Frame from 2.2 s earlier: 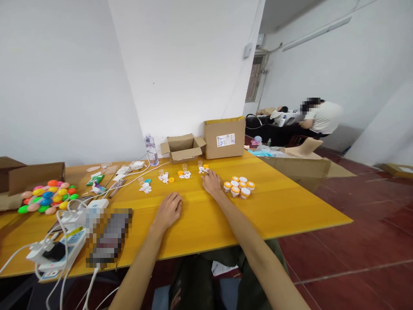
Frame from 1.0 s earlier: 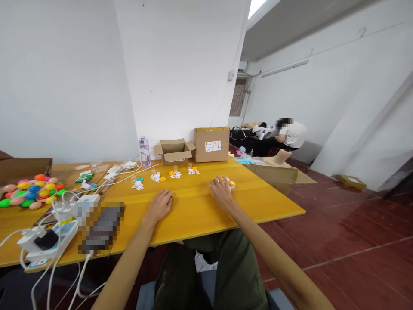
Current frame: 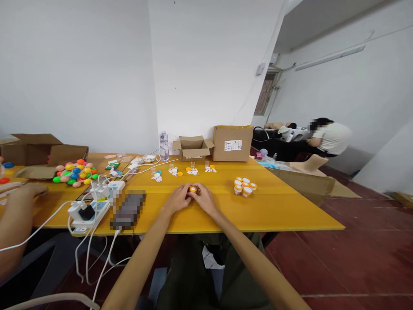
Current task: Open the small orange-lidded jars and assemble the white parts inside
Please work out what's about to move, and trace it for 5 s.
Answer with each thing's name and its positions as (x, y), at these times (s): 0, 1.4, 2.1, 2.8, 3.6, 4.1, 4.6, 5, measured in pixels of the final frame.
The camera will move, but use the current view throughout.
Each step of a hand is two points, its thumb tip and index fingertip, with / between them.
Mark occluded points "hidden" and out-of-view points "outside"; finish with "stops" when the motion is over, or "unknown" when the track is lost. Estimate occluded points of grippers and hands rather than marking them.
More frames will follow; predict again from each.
orange jar lid: (193, 189) (192, 190) (185, 189) (184, 189) hidden hidden hidden hidden
left hand: (189, 197)/(194, 190) (193, 192)/(192, 191) (195, 196)/(193, 192) (195, 198)/(194, 190) (193, 192)/(192, 185) (192, 186)/(192, 183) (192, 187)/(192, 185) (194, 189)/(193, 185)
right hand: (189, 192)/(189, 189) (187, 195)/(193, 191) (188, 196)/(191, 193) (190, 195)/(193, 190) (194, 186)/(193, 188) (192, 187)/(194, 189) (189, 194)/(187, 192) (188, 196)/(188, 194)

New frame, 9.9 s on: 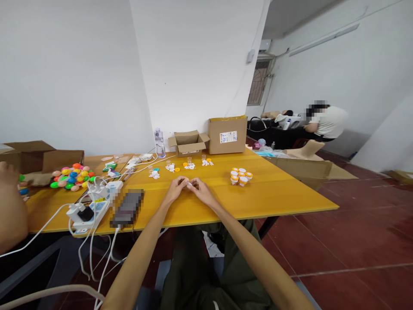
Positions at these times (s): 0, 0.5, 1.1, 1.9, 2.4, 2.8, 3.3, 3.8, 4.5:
small clear plastic jar: (190, 184) (191, 182) (190, 183) hidden hidden (206, 174) stops
small white toy parts: (189, 184) (187, 182) (181, 177) (179, 177) (185, 182) stops
left hand: (189, 179)/(188, 182) (186, 177)/(185, 179) (180, 176)/(181, 175) (182, 178)/(176, 180) (187, 186)/(183, 180) (185, 187)/(187, 182) (188, 187)/(188, 183) (189, 188)/(187, 183) (184, 183)/(186, 178)
right hand: (186, 187)/(189, 186) (188, 187)/(190, 183) (193, 188)/(193, 186) (185, 182)/(180, 177) (188, 178)/(187, 174) (184, 184)/(182, 182) (185, 183)/(184, 183) (187, 181)/(186, 180) (185, 184)/(185, 179)

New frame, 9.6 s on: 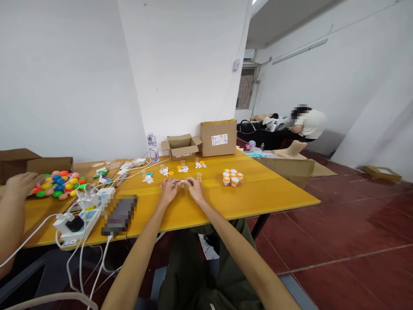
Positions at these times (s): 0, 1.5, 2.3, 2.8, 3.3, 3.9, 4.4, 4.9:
left hand: (180, 184)/(181, 184) (183, 184)/(182, 184) (182, 188)/(184, 187) (180, 188)/(181, 182) (175, 189)/(175, 181) stops
right hand: (183, 181)/(181, 183) (181, 181)/(182, 190) (189, 182)/(187, 183) (187, 183)/(186, 183) (186, 186)/(181, 186) (184, 185)/(180, 187) (177, 186)/(175, 187) (177, 187)/(176, 188)

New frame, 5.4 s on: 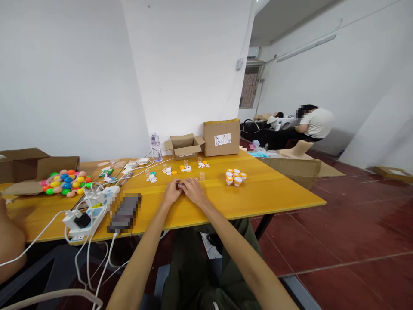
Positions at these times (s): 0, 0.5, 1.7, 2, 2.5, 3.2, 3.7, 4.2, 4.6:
right hand: (179, 186)/(179, 187) (184, 180)/(182, 182) (187, 183)/(185, 184) (189, 185)/(185, 184) (183, 187)/(178, 188) stops

